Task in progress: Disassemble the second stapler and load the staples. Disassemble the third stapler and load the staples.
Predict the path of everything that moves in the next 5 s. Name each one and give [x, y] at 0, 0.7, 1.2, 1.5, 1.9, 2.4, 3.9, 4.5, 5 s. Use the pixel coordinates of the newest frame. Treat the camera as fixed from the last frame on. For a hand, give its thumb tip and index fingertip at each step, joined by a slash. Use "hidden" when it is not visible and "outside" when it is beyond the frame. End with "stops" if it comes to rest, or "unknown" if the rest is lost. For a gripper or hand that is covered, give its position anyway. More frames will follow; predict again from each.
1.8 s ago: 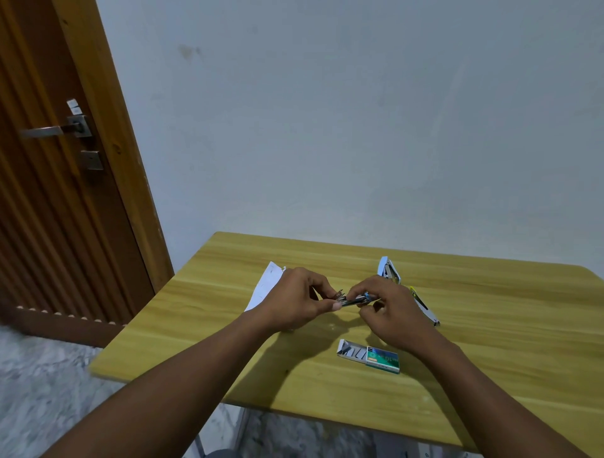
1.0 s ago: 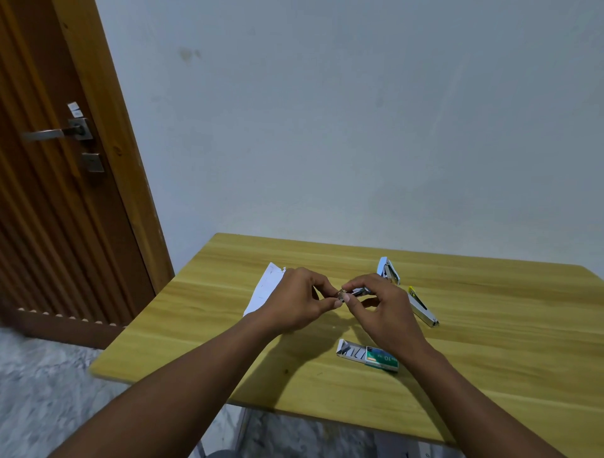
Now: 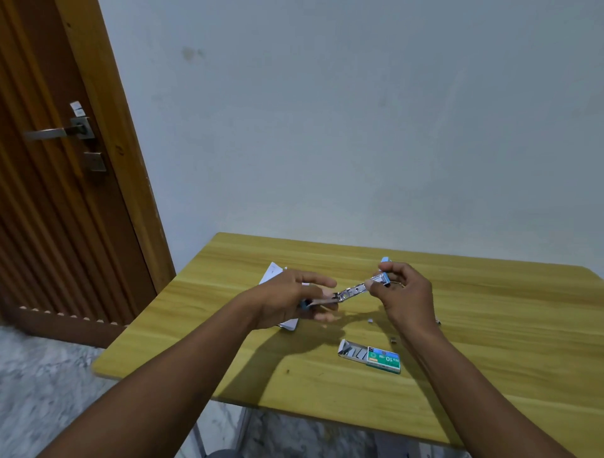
grey stapler with blue tip: [347, 293] [356, 282] [392, 286] [377, 295] [386, 276] [400, 266] [347, 285] stops
light blue stapler: [385, 262] [385, 262] [385, 262] [385, 262] [385, 262] [385, 262] [385, 262] [375, 269] [371, 272]
folded white paper: [276, 289] [276, 289] [280, 296] [303, 285] [323, 280] [334, 254] [293, 277] [298, 276] [282, 277]
left hand: [331, 297]/[336, 291] [342, 279]/[340, 286] [269, 302]/[250, 301] [278, 280]/[272, 269] [303, 260]/[299, 253] [334, 261]/[337, 279] [287, 280]/[272, 288] [292, 285]/[277, 265] [362, 268]/[360, 266]
right hand: [367, 283]/[377, 269] [364, 261]/[361, 269] [404, 254]/[386, 269] [351, 269]/[356, 289] [359, 270]/[364, 271] [372, 251]/[379, 256] [345, 271]/[360, 284] [376, 281]/[387, 285] [374, 252]/[371, 271]

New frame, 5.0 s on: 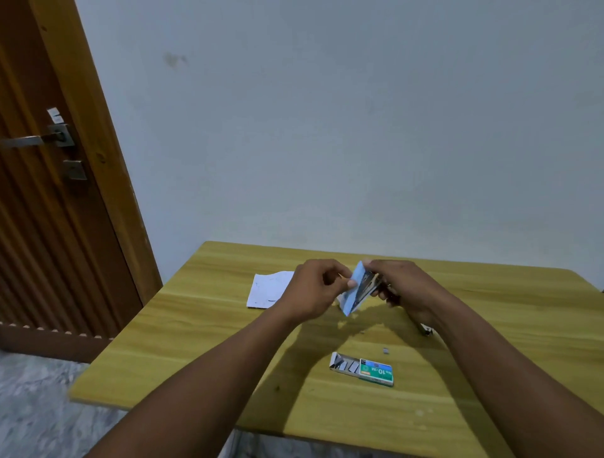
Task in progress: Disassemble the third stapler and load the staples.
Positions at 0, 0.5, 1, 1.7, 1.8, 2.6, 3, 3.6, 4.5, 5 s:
light blue stapler: [361, 289] [346, 287] [352, 285] [349, 292] [350, 293] [342, 297] [341, 298] [344, 299] [341, 300] [358, 288]
left hand: [353, 278]/[351, 276] [328, 266]/[325, 272] [333, 287]/[326, 275] [342, 295]/[336, 297] [344, 296]/[338, 300] [333, 304]/[333, 287] [331, 304]/[326, 289] [333, 305]/[336, 298] [333, 306]/[331, 288] [336, 308]/[347, 299]
right hand: [364, 262]/[361, 281] [376, 272]/[370, 278] [383, 272]/[374, 273] [365, 280]/[357, 279] [366, 281]/[358, 280] [372, 284]/[362, 279] [371, 288]/[362, 280] [372, 287]/[361, 280] [368, 284]/[361, 279] [364, 284]/[352, 283]

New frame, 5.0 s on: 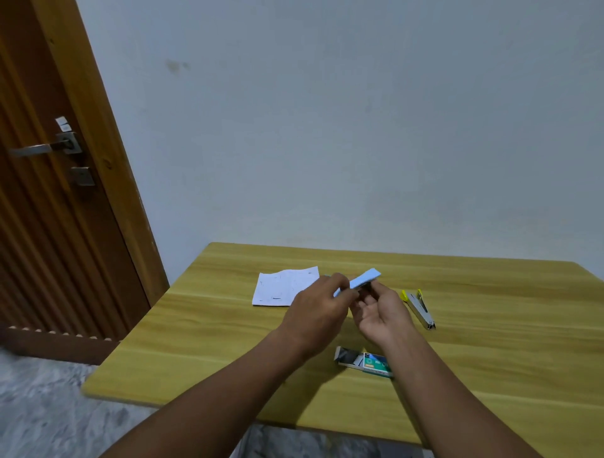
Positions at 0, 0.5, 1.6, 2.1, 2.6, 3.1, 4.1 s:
light blue stapler: [359, 281] [333, 280] [344, 299] [344, 300] [335, 308] [321, 313] [336, 320]
left hand: [339, 303]/[349, 294] [313, 285]/[324, 272] [327, 315]/[354, 285] [335, 311]/[355, 287] [326, 316]/[329, 311] [313, 318]/[310, 318] [324, 326]/[323, 324]
right hand: [366, 279]/[354, 278] [367, 271]/[360, 292] [356, 285]/[351, 287] [360, 288]/[354, 287] [363, 311]/[357, 308] [337, 358]/[341, 353] [347, 308]/[351, 305]

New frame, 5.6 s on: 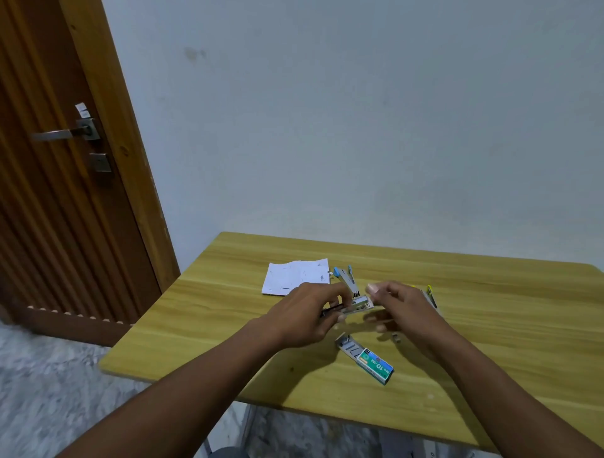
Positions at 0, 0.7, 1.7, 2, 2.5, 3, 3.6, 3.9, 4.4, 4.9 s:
light blue stapler: [349, 305] [356, 286] [402, 301] [397, 304] [384, 289] [396, 282] [393, 287] [390, 285] [390, 289] [366, 301]
folded white paper: [295, 277] [295, 277] [301, 292] [301, 298] [315, 274] [344, 274] [340, 285] [338, 275] [336, 254] [342, 249]
left hand: [342, 313]/[347, 305] [347, 291]/[340, 295] [296, 311]/[289, 313] [298, 316]/[296, 304] [285, 250]/[283, 270] [321, 271]/[328, 262] [315, 263]/[328, 268] [323, 267]/[315, 250] [338, 272]/[313, 254] [335, 267]/[319, 235]
right hand: [368, 290]/[364, 293] [367, 283]/[364, 275] [395, 264]/[383, 281] [386, 265]/[375, 284] [356, 268]/[357, 279] [365, 276]/[362, 266] [358, 279]/[370, 277] [358, 271]/[363, 273] [363, 260]/[359, 277] [352, 266]/[341, 280]

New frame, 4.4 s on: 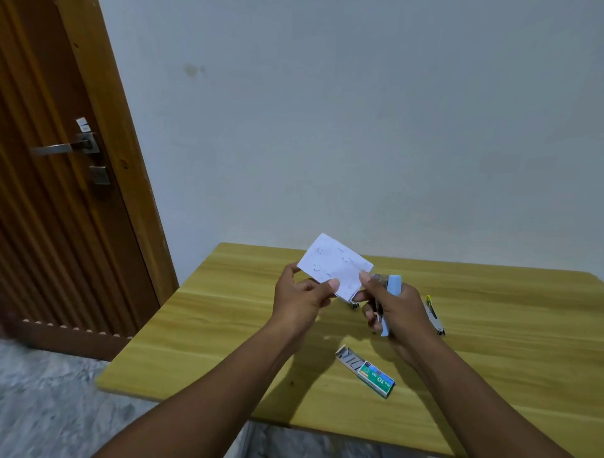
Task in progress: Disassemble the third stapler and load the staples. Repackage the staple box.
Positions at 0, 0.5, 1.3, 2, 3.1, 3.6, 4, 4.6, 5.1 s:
light blue stapler: [389, 301] [365, 313] [360, 311] [367, 308] [370, 299] [376, 300] stops
folded white paper: [335, 266] [341, 261] [342, 259] [346, 263] [297, 297] stops
green staple box: [366, 371] [366, 371] [366, 371] [366, 371] [366, 371] [370, 364] [370, 362] [377, 363] [379, 361]
left hand: [337, 283]/[312, 266] [334, 279]/[318, 247] [334, 277]/[319, 235] [337, 278]/[318, 240] [291, 300]/[266, 289] [345, 365]/[347, 356] [345, 370]/[337, 353] [362, 369]/[359, 357] [365, 365]/[361, 349]
right hand: [362, 271]/[358, 288] [351, 278]/[341, 292] [347, 282]/[338, 283] [351, 276]/[344, 280] [358, 289]/[373, 285] [382, 379]/[376, 364] [387, 373]/[378, 361] [385, 374]/[378, 362] [385, 373]/[383, 357]

